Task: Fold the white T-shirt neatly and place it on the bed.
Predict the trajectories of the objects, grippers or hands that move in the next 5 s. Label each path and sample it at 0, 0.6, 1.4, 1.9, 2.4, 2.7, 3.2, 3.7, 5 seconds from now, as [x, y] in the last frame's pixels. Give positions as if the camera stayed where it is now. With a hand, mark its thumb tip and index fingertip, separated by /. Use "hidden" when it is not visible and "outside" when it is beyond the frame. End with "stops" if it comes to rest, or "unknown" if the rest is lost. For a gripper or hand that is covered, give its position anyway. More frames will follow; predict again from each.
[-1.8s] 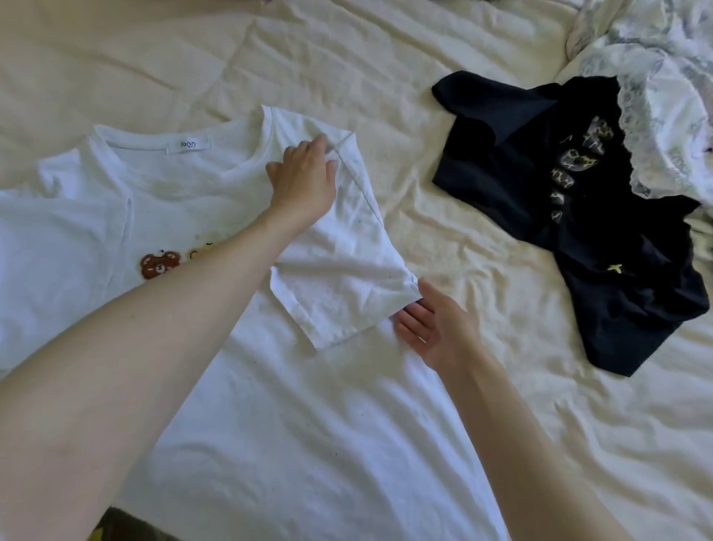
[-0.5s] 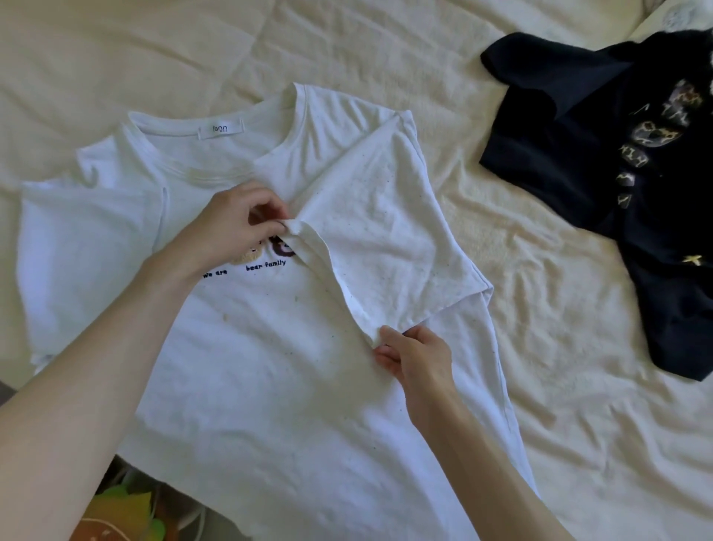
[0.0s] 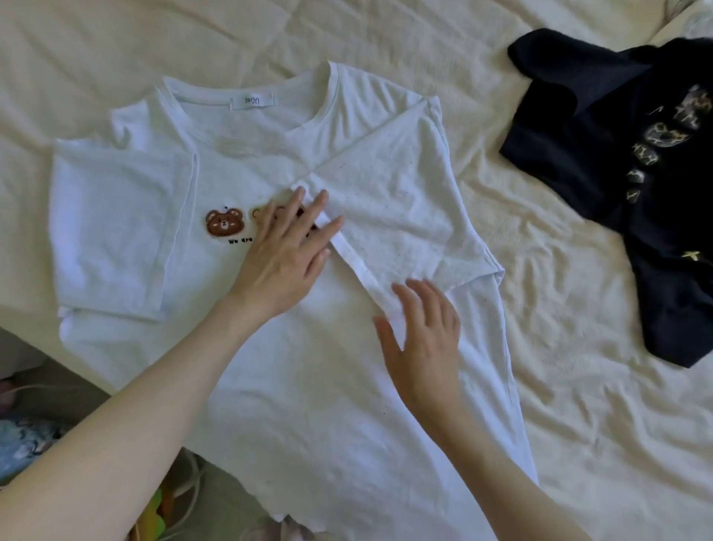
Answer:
white T-shirt with bear print: [301, 312] [288, 320] [287, 334] [278, 348] [284, 359] [276, 383] [219, 436] [207, 304] [275, 207]
left hand: [319, 246]/[333, 215] [211, 406]/[198, 365] [177, 454]/[160, 473] outside outside outside outside outside [113, 78]/[110, 80]
right hand: [379, 309]/[394, 290] [370, 438]/[380, 387] [306, 481]/[307, 431] outside/[409, 522] [520, 540]/outside outside outside [618, 214]/[620, 226] [352, 38]/[356, 45]

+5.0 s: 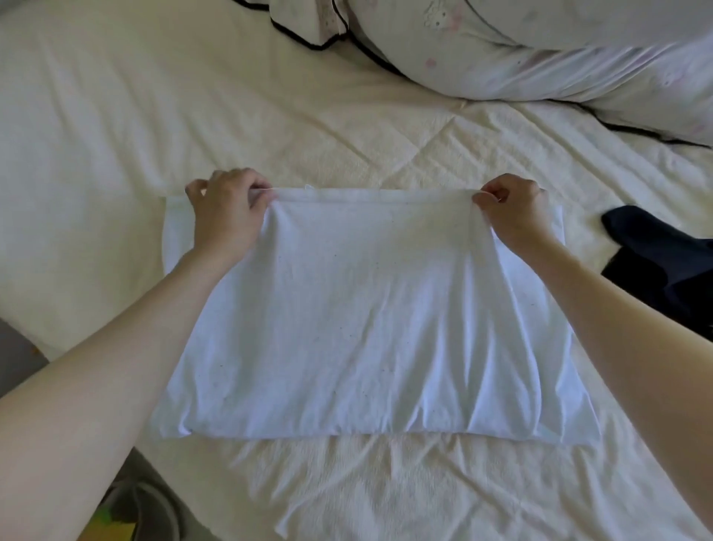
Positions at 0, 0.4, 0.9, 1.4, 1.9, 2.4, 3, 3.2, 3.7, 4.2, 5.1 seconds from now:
white T-shirt with bear print: [373, 312] [368, 319] [375, 320] [369, 311] [370, 312] [369, 339] [371, 327] [369, 334] [426, 417] [507, 350] [501, 364]
left hand: [269, 184]/[262, 182] [202, 222]/[174, 203] [169, 212]/[162, 210] [270, 356]/[257, 316] [170, 393]/[180, 411] [144, 420]/[133, 437] [159, 429]/[175, 431] [136, 430]/[152, 425] [269, 417]/[258, 437] [572, 482]/[573, 450] [403, 446]/[402, 461]
right hand: [482, 191]/[480, 193] [543, 227]/[561, 227] [581, 231]/[576, 227] [484, 343]/[497, 309] [565, 420]/[559, 423] [615, 451]/[631, 454] [392, 460]/[396, 408] [359, 492]/[360, 434] [457, 504]/[444, 468] [647, 463]/[618, 459] [594, 479]/[604, 477]

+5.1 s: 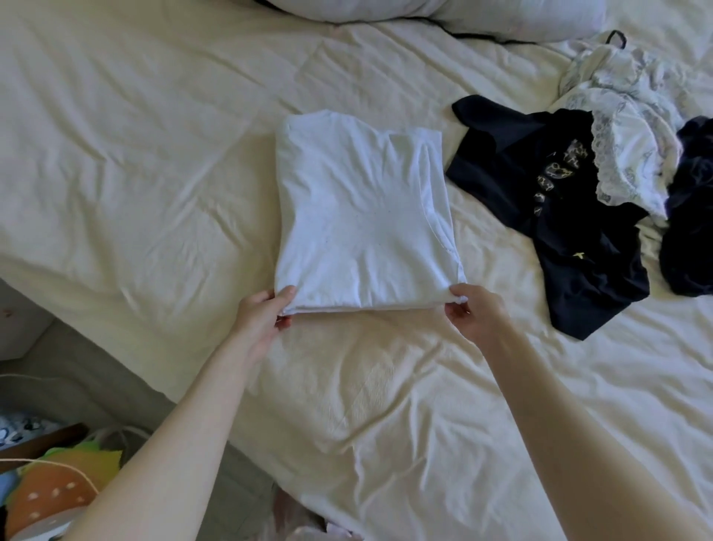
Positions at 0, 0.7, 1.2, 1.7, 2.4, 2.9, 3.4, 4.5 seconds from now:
white T-shirt with bear print: [365, 218] [360, 319] [357, 286] [355, 289] [360, 293] [382, 421] outside outside
left hand: [295, 288]/[292, 295] [261, 369]/[257, 377] [276, 276]/[269, 284] [278, 293]/[268, 302] [275, 295]/[270, 290] [264, 416]/[262, 405] outside outside
right hand: [445, 294]/[450, 290] [468, 362]/[475, 368] [422, 273]/[432, 254] [418, 285]/[421, 276] [437, 286]/[436, 286] [504, 457]/[498, 453] outside outside

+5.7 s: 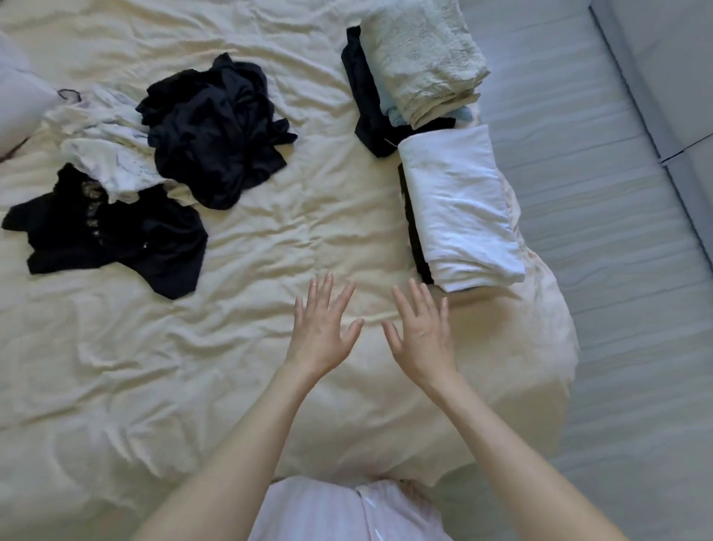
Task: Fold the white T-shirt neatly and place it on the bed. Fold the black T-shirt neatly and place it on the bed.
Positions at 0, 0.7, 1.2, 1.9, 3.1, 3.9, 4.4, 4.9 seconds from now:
black T-shirt with leopard lettering: [111, 234] [111, 234] [111, 234] [28, 263] outside outside outside outside
left hand: [361, 316]/[351, 277] [129, 390]/[115, 359] [140, 367]/[92, 330] [92, 377]/[87, 349] unknown
right hand: [385, 317]/[394, 283] [165, 350]/[172, 318] [136, 234]/[151, 210] [79, 329]/[80, 325] unknown

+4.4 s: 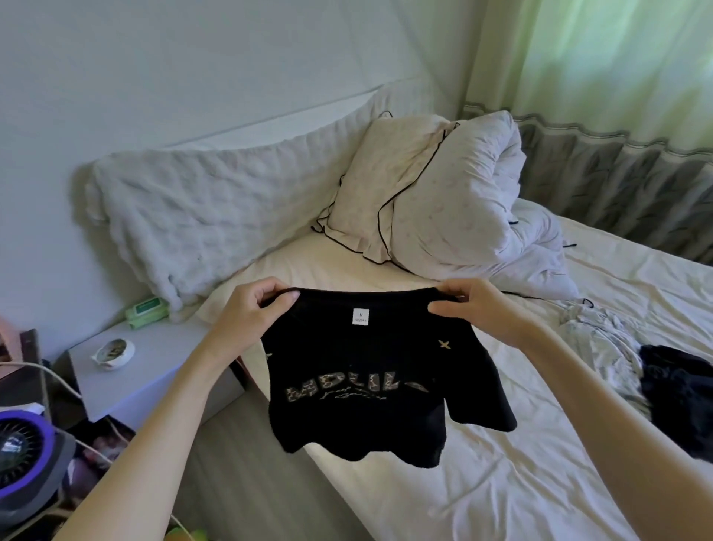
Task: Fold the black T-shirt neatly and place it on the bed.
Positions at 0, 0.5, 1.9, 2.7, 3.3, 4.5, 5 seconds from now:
black T-shirt with leopard lettering: [362, 374] [386, 427] [426, 495] [403, 407] [399, 394] [400, 402] [400, 402]
left hand: [297, 292]/[302, 301] [317, 395]/[319, 399] [341, 397]/[331, 394] [353, 325]/[347, 324] [323, 343]/[322, 346] [322, 369]/[317, 365] [397, 393]/[390, 374]
right hand: [425, 306]/[426, 307] [459, 354]/[466, 367] [518, 377]/[521, 377] [424, 320]/[427, 315] [377, 391]/[385, 378] [379, 390]/[386, 373] [463, 366]/[460, 374]

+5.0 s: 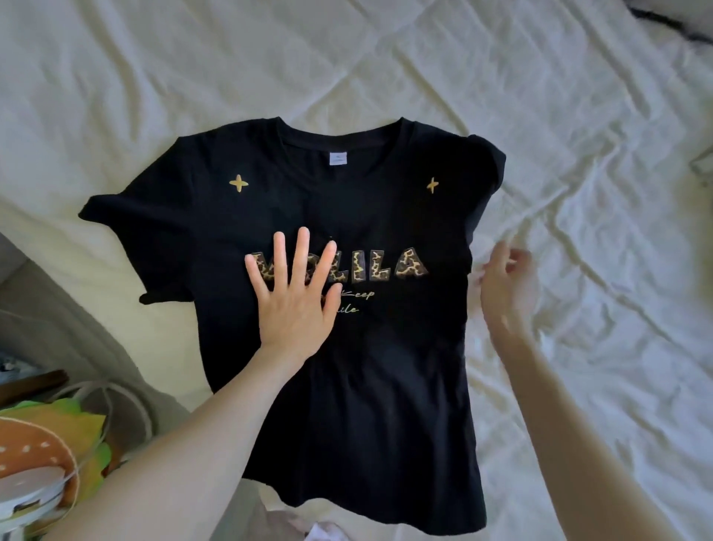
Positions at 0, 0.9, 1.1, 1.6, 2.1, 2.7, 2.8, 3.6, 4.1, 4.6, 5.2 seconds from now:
black T-shirt with leopard lettering: [340, 312] [346, 304] [347, 303] [344, 305] [341, 301] [358, 307] [357, 311] [354, 310] [355, 309] [354, 311] [344, 317]
left hand: [335, 285]/[325, 242] [333, 281]/[324, 239] [333, 281]/[324, 239] [333, 281]/[325, 238] [333, 281]/[325, 238] [328, 279]/[325, 240] [309, 248]/[309, 221] [460, 142]/[450, 142] [446, 165]/[418, 162] [426, 178]/[401, 175] [378, 261]/[389, 226]
right hand: [502, 243]/[485, 255] [503, 219]/[493, 221] [528, 252]/[533, 254] [508, 222]/[509, 213] [557, 193]/[564, 201] [525, 234]/[513, 237] [468, 248]/[462, 238] [472, 287]/[456, 279] [446, 277]/[455, 291] [452, 288]/[446, 294] [417, 298]/[433, 258]

